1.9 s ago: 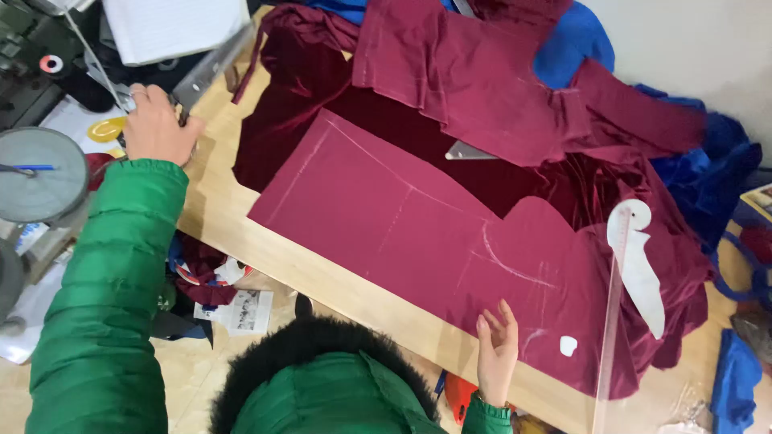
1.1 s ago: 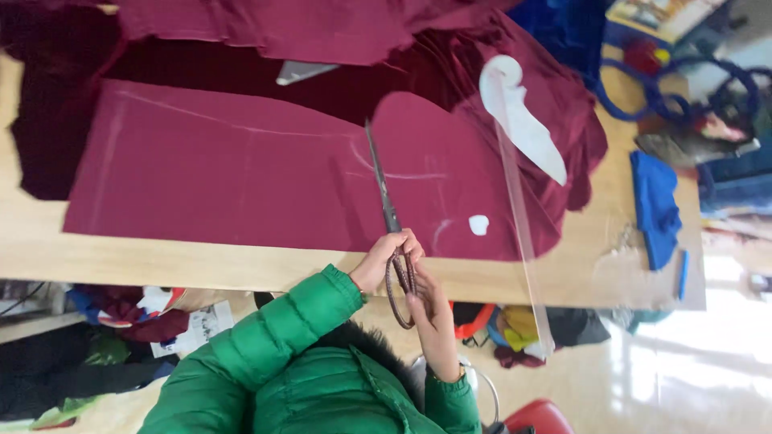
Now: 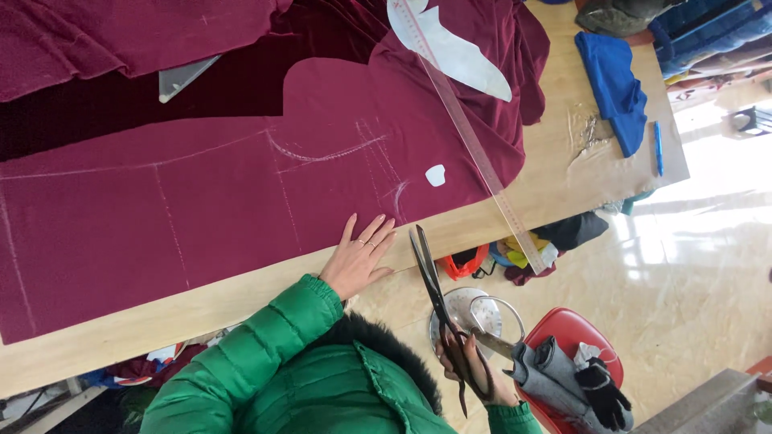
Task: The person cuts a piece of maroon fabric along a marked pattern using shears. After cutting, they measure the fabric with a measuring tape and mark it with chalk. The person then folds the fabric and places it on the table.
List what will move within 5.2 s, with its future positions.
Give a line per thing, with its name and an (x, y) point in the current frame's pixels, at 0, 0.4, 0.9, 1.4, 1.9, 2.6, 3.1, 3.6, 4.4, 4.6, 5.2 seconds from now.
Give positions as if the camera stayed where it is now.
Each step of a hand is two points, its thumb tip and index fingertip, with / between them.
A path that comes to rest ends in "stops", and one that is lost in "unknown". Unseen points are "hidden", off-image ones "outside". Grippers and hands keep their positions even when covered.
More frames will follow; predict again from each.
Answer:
large dark metal tailor's shears: (444, 318) (434, 298) (429, 288) (425, 288) (420, 288) (413, 287) (404, 283) (393, 276) (378, 267) (375, 267) (364, 255)
left hand: (395, 270)/(396, 232) (398, 268)/(398, 229) (396, 268)/(396, 226) (397, 267)/(395, 226) (396, 268)/(394, 226) (395, 268)/(394, 225) (394, 261)/(390, 219) (385, 251)/(388, 215) (372, 233)/(381, 212) (368, 230)/(378, 210) (363, 221)/(375, 206)
right hand: (471, 335)/(435, 339) (447, 319)/(437, 297) (434, 310)/(431, 280) (429, 308)/(422, 281) (425, 305)/(418, 281) (415, 301)/(410, 278) (405, 295)/(399, 274) (392, 288)/(388, 270) (374, 274)/(376, 257) (373, 275)/(365, 267) (359, 261)/(363, 251)

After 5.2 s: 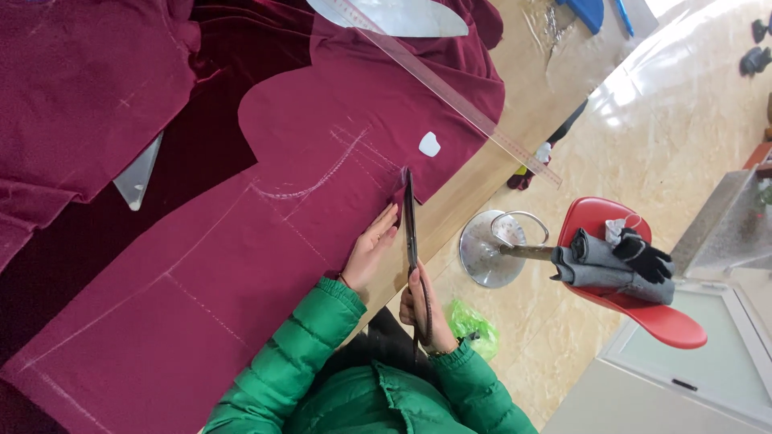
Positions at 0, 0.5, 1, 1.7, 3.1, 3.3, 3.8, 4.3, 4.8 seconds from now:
large dark metal tailor's shears: (413, 259) (407, 257) (404, 256) (430, 261) (467, 188) (464, 188) (452, 180) (447, 178) (442, 176)
left hand: (394, 228)/(396, 205) (392, 229)/(394, 204) (393, 229)/(395, 204) (396, 232)/(395, 207) (408, 209)/(402, 199) stops
right hand: (413, 269)/(407, 254) (409, 269)/(402, 258) (405, 263)/(397, 254) (448, 261)/(417, 292) (486, 199)/(458, 191) (482, 197)/(457, 197) (467, 189)/(444, 188) (461, 186)/(437, 178) (452, 184)/(431, 175)

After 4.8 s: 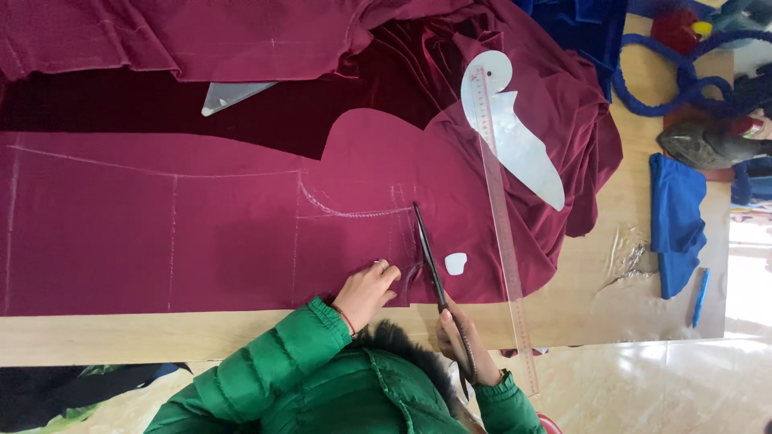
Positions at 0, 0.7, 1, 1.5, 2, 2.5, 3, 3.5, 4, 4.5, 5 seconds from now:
large dark metal tailor's shears: (440, 297) (502, 231) (482, 196) (469, 194) (463, 196) (453, 201) (440, 212) (422, 223) (414, 233) (396, 241) (370, 245)
chalk-marked maroon fabric: (232, 241) (235, 245) (233, 247) (237, 247) (237, 245) (239, 247) (240, 246) (243, 244) (250, 244) (251, 239) (243, 240)
left hand: (393, 295)/(391, 282) (421, 277)/(422, 248) (420, 269)/(422, 248) (419, 270)/(423, 248) (420, 269)/(424, 247) (422, 269)/(425, 248) (421, 272)/(426, 247) (421, 289)/(426, 261) (395, 302)/(399, 278) (368, 312)/(372, 289) (330, 322)/(334, 297)
right hand: (441, 311)/(432, 287) (512, 245)/(491, 225) (508, 215)/(479, 194) (491, 212)/(456, 192) (473, 217)/(444, 196) (470, 218)/(447, 201) (453, 226)/(434, 209) (431, 238)/(415, 218) (422, 250)/(412, 228) (397, 256)/(394, 238) (367, 264)/(370, 241)

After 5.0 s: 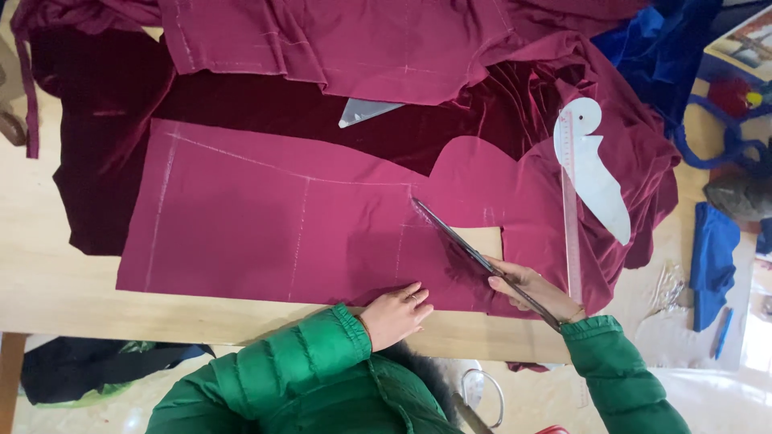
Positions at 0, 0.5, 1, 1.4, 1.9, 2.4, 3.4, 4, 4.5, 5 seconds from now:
large dark metal tailor's shears: (485, 263) (468, 269) (454, 274) (439, 269) (430, 266) (445, 263) (473, 169) (475, 167) (459, 168) (453, 167)
left hand: (421, 326)/(429, 304) (408, 329)/(420, 309) (405, 328)/(418, 308) (402, 329)/(418, 308) (400, 329)/(415, 309) (412, 313)/(424, 294) (440, 259)/(435, 231) stops
right hand: (487, 280)/(479, 258) (468, 282)/(463, 262) (455, 282)/(448, 267) (438, 278)/(434, 266) (430, 270)/(421, 262) (460, 270)/(435, 269) (496, 176)/(462, 163) (495, 178)/(470, 165) (470, 181)/(439, 164) (472, 183)/(440, 167)

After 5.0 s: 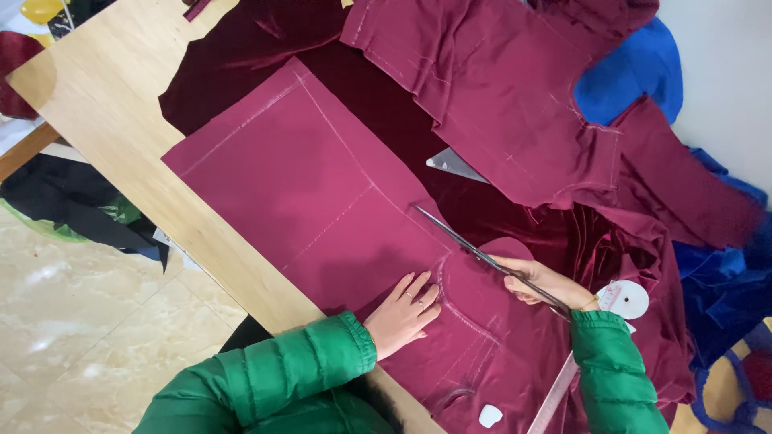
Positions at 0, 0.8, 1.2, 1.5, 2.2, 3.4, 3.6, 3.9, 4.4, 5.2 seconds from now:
large dark metal tailor's shears: (495, 264) (456, 245) (440, 235) (425, 222) (404, 204) (376, 161) (365, 146) (365, 144) (350, 132) (255, 317)
left hand: (425, 334)/(437, 306) (420, 340)/(434, 302) (415, 342)/(435, 302) (405, 339)/(424, 305) (276, 255)/(281, 232) (178, 171)/(172, 134) (176, 169)/(170, 132) (178, 138)/(175, 101) (249, 70)/(257, 39) (133, 146)/(133, 112)
right hand: (502, 289)/(482, 256) (462, 260)/(446, 235) (440, 247)/(428, 236) (426, 237)/(413, 224) (404, 217)/(406, 229) (373, 167)/(375, 169) (360, 150)/(359, 153) (359, 152)/(358, 157) (338, 133)/(341, 142) (266, 352)/(268, 325)

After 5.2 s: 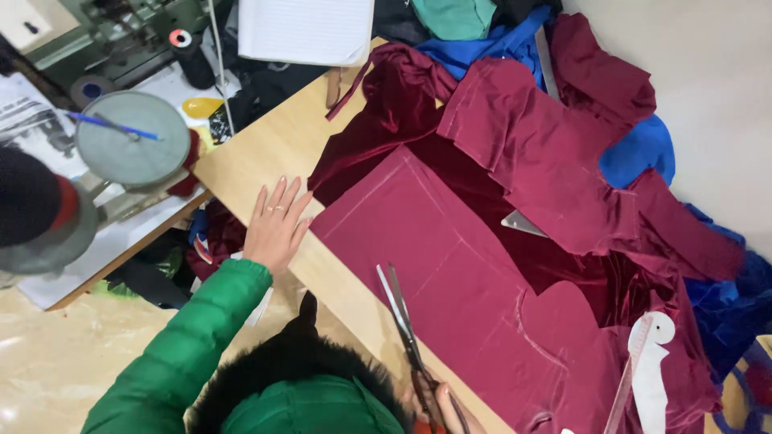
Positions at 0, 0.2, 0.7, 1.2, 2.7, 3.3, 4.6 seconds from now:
large dark metal tailor's shears: (414, 356) (390, 392) (338, 348) (265, 279) (282, 247) (298, 235) (326, 203)
left hand: (309, 220)/(311, 193) (306, 220)/(310, 198) (298, 218)/(298, 218) (309, 212)/(300, 223) (302, 223)/(296, 226) (299, 222)/(293, 225) (294, 216)/(289, 218)
right hand: (440, 383)/(419, 363) (423, 412)/(380, 387) (360, 368)/(329, 339) (262, 295)/(261, 272) (287, 248)/(266, 243) (306, 233)/(279, 233) (336, 197)/(308, 203)

